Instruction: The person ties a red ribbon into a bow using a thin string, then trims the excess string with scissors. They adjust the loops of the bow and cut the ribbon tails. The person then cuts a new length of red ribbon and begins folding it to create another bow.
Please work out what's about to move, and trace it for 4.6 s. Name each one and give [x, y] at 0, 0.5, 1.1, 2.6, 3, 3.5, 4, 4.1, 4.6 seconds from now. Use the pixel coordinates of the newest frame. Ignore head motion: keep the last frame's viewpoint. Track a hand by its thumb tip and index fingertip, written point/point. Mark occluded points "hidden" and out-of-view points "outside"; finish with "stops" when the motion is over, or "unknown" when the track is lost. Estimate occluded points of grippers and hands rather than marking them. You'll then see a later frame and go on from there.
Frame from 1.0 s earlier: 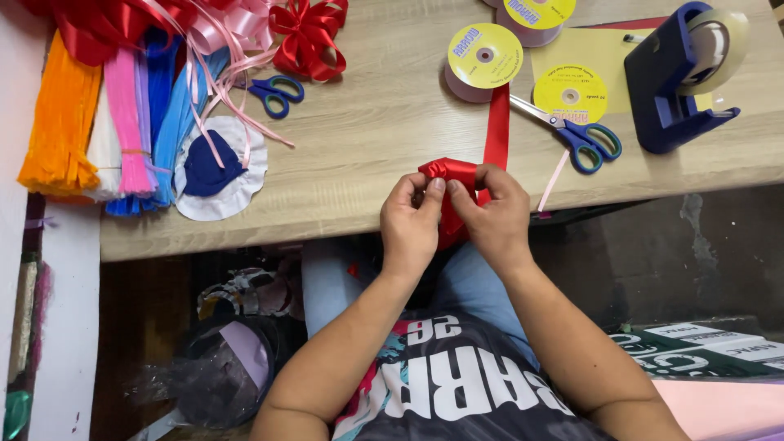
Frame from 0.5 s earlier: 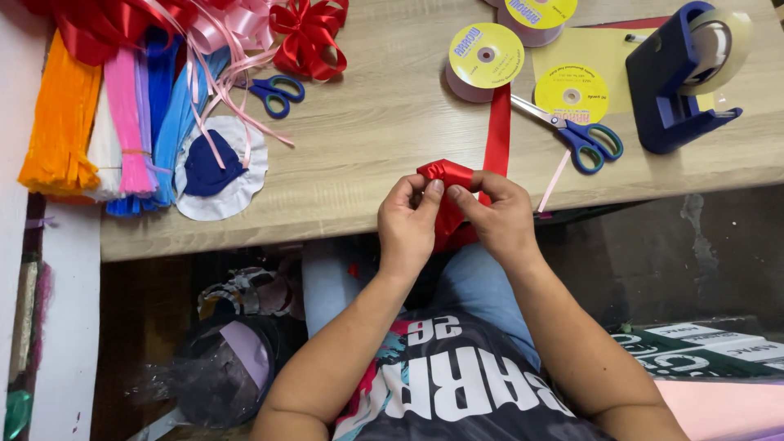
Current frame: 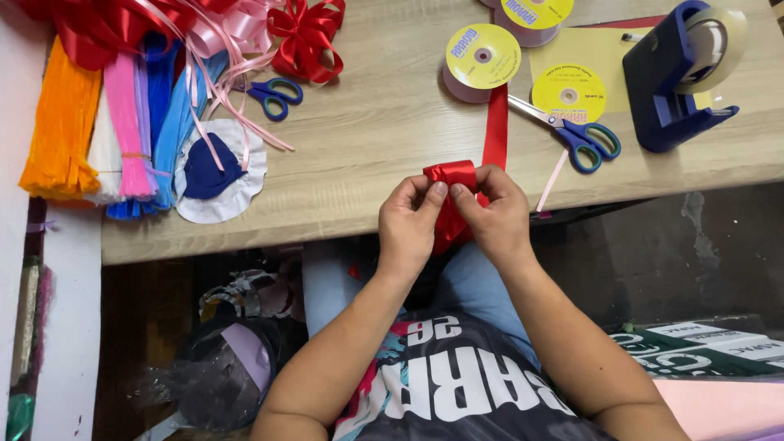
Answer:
left hand: [443, 184]/[444, 185] [438, 186]/[436, 187] [440, 187]/[442, 191] [446, 194]/[452, 195] [452, 197]/[452, 200] stops
right hand: [456, 189]/[463, 184] [456, 182]/[464, 179] [452, 189]/[461, 183] [463, 206]/[469, 200] [460, 200]/[470, 194] [457, 206]/[466, 201] [458, 204]/[468, 200] [459, 204]/[470, 200] [453, 202]/[463, 202]

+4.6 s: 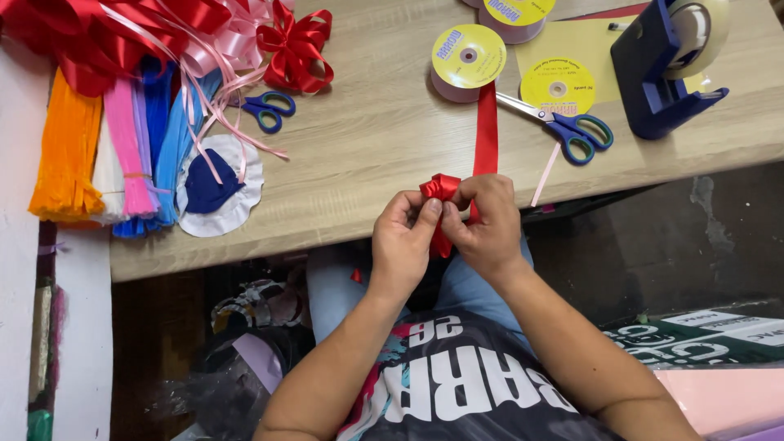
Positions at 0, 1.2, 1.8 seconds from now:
left hand: [438, 199]/[440, 203] [419, 195]/[420, 196] [437, 206]/[429, 203]
right hand: [443, 202]/[453, 202] [457, 231]/[432, 199] [463, 236]/[444, 203]

